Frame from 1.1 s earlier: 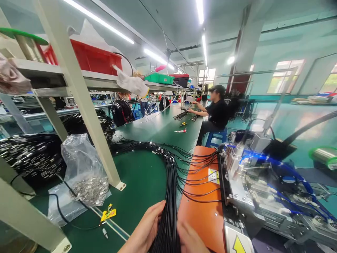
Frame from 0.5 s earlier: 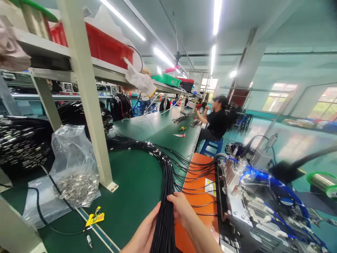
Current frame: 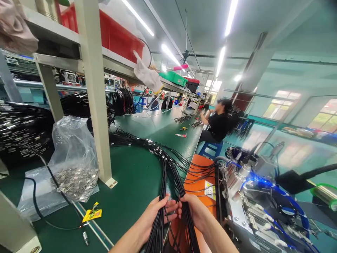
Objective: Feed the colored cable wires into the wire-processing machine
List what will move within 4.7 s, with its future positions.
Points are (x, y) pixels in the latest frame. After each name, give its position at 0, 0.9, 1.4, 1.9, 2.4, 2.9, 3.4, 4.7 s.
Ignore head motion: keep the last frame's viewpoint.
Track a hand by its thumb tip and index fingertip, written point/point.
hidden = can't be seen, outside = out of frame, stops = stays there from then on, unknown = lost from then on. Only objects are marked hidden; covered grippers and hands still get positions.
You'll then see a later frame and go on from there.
bundle of black cables with colored wire ends: (175, 179) (189, 188) (194, 189) (191, 184) (193, 184) (193, 186) stops
left hand: (170, 195)/(170, 195) outside outside outside (254, 233)/(237, 242) (251, 241)/(236, 241) (245, 230)/(232, 238) (236, 247)/(239, 251)
right hand: (179, 193)/(179, 201) outside outside (246, 252)/outside (249, 244)/outside (247, 238)/(242, 247) (241, 242)/(234, 250) (248, 246)/outside

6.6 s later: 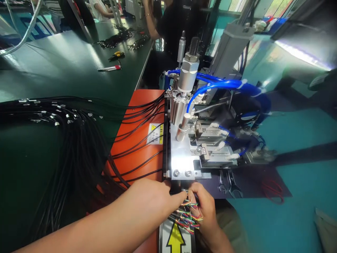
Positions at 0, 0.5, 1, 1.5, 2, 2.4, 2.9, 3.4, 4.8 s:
bundle of black cables with colored wire ends: (92, 169) (98, 165) (100, 168) (98, 168) (99, 169) (99, 168) (99, 166) (101, 168) (100, 165)
left hand: (166, 198)/(179, 195) (152, 205)/(167, 195) (161, 199)/(176, 194) (165, 199)/(183, 194) (169, 203)/(182, 197) (167, 205)/(184, 197) (165, 204)/(181, 195) (166, 198)/(184, 195) (148, 202)/(169, 195)

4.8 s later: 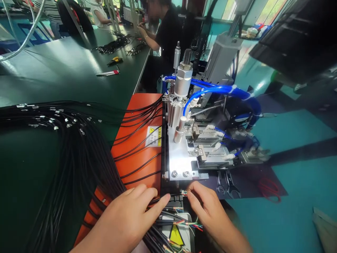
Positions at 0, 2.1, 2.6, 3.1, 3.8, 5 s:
bundle of black cables with colored wire ends: (100, 167) hidden hidden (76, 177) (77, 187) (74, 184)

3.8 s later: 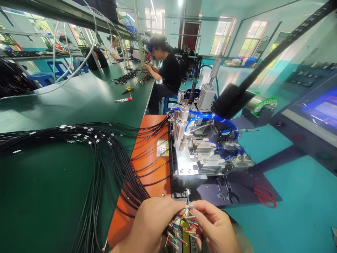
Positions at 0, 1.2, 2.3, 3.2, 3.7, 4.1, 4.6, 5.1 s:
bundle of black cables with colored wire ends: (125, 176) (123, 174) (124, 172) (132, 167) (133, 168) (133, 168) (133, 166) (136, 163)
left hand: (183, 221)/(189, 210) (186, 199)/(178, 212) (187, 206)/(183, 213) (173, 195)/(185, 194) (175, 199)/(190, 190) (178, 191)/(187, 193) (164, 194)/(180, 190) (167, 185)/(172, 192)
right hand: (188, 209)/(185, 211) (183, 205)/(181, 209) (188, 202)/(184, 213) (197, 192)/(192, 195) (194, 189)/(194, 197) (195, 191)/(194, 198) (193, 189)/(195, 197) (192, 189)/(195, 196)

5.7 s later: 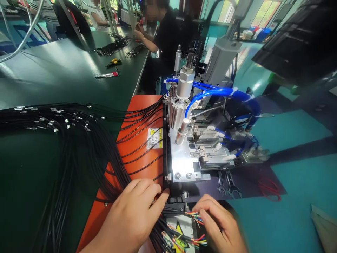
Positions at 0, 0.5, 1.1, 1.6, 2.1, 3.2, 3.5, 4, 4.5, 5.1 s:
bundle of black cables with colored wire ends: (108, 163) (111, 170) (106, 173) (102, 176) (103, 173) (100, 174) (103, 169) (109, 166) (108, 167) (106, 168)
left hand: (160, 200)/(169, 194) (173, 238)/(182, 222) (180, 231)/(171, 247) (187, 252)/(181, 226) (181, 225)/(187, 220) (177, 231)/(178, 231) (172, 223)/(182, 209) (164, 209)/(169, 204) (158, 211)/(180, 195) (173, 200)/(180, 196)
right hand: (201, 208)/(195, 221) (198, 219)/(198, 237) (194, 213)/(190, 228) (189, 216)/(188, 225) (187, 211)/(181, 217) (188, 209)/(187, 227) (198, 203)/(191, 210) (196, 197)/(189, 200) (194, 193)/(190, 201) (192, 195)/(191, 204)

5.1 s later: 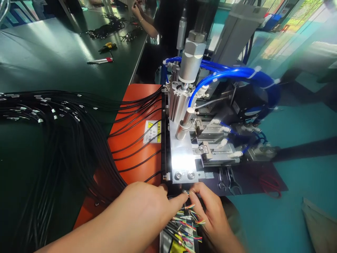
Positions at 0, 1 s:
left hand: (171, 200)/(179, 196) (154, 205)/(163, 199)

